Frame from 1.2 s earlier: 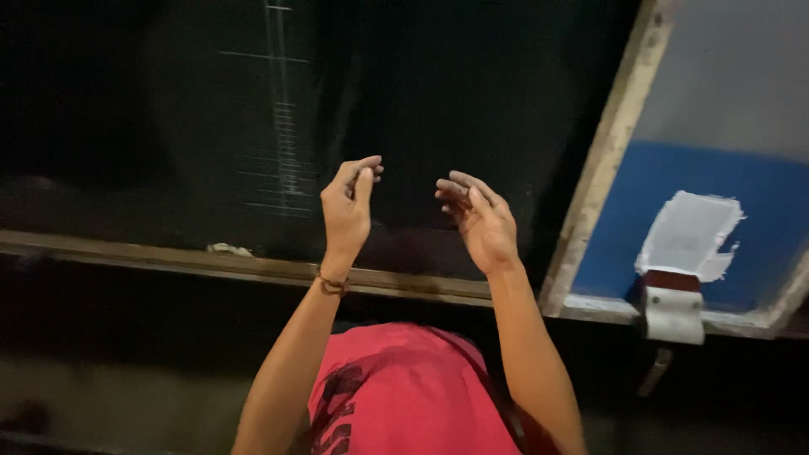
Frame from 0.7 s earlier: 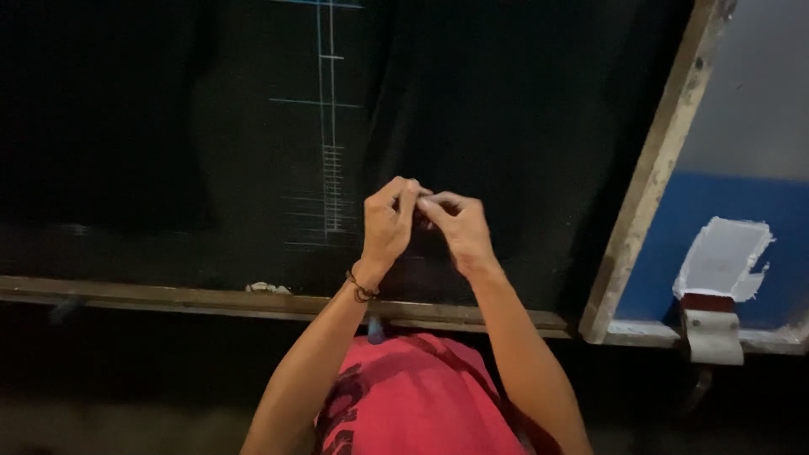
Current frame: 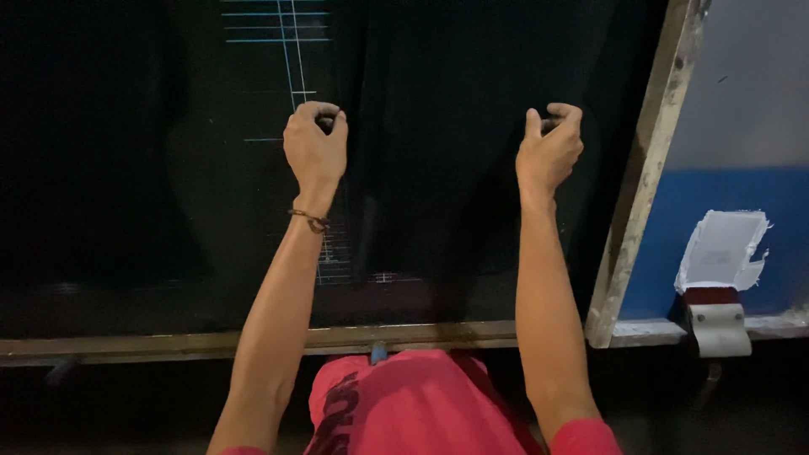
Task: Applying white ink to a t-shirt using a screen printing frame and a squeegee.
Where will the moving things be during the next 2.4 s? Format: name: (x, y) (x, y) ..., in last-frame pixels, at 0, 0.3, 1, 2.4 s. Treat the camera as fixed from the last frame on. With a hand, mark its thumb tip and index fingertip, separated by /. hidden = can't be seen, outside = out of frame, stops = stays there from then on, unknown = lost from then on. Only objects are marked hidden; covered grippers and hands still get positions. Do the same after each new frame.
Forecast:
black t-shirt fabric: (461, 139) (456, 137) (457, 138) (418, 130)
left hand: (338, 117)/(334, 110) (330, 111)/(329, 108) (380, 139)/(367, 141) (261, 76)/(257, 72)
right hand: (536, 113)/(553, 110) (542, 107)/(548, 113) (546, 112)/(551, 113) (455, 137)/(459, 132)

